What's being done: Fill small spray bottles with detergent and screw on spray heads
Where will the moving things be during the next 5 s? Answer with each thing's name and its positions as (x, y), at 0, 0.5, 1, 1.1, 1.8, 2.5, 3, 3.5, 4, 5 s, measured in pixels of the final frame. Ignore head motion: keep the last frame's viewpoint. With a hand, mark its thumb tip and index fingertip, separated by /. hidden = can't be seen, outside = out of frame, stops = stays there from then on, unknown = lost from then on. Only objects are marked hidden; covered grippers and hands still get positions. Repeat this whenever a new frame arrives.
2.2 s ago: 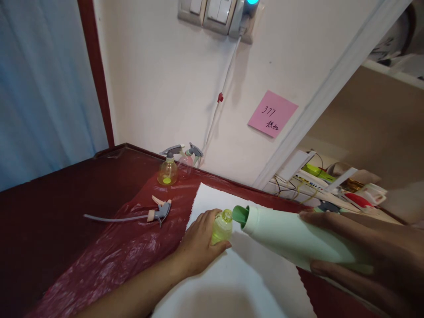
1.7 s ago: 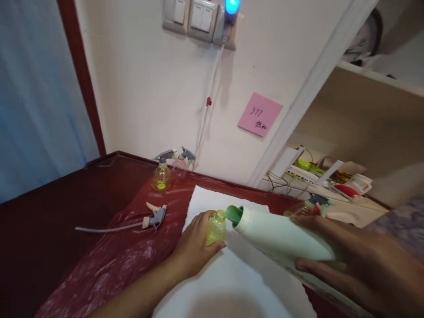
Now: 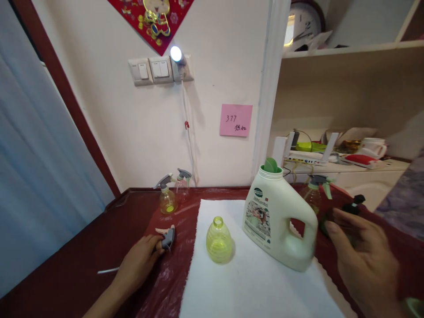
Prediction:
small translucent yellow bottle: (219, 242) (219, 242) (219, 242) (219, 242) (218, 238) (218, 239) (219, 240) (212, 238) (212, 241) (225, 235)
grey and peach spray head with tube: (167, 238) (222, 253) (324, 210) (312, 197) (217, 205) (218, 211) (218, 214) (218, 213) (215, 213) (215, 204)
left hand: (162, 246)/(165, 245) (212, 274)/(215, 254) unknown
right hand: (320, 224)/(323, 207) (224, 287)/(219, 250) (290, 220)/(292, 193) (289, 208)/(289, 181) (216, 213)/(217, 212) (216, 219)/(217, 215) (217, 222)/(220, 219) (217, 222)/(219, 220) (218, 222)/(211, 214) (217, 223)/(218, 221)

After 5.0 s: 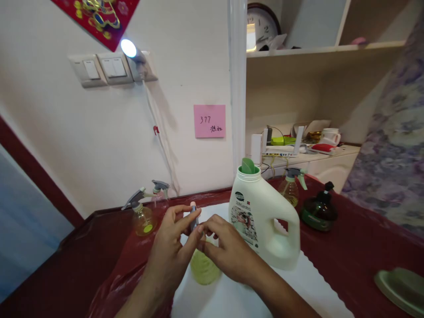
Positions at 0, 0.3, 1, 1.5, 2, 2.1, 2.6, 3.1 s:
left hand: (200, 225)/(203, 211) (200, 229)/(204, 211) (199, 229)/(208, 211) (200, 229)/(210, 213) stops

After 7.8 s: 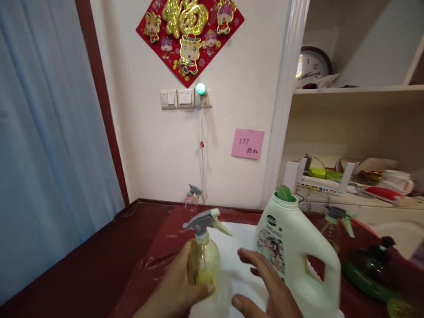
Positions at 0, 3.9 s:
small translucent yellow bottle: (203, 265) (228, 282)
grey and pale yellow spray head with tube: (204, 223) (176, 245)
left hand: (215, 287)/(209, 242) (175, 252)/(170, 250)
right hand: (233, 302)/(235, 251) (377, 297)/(377, 274)

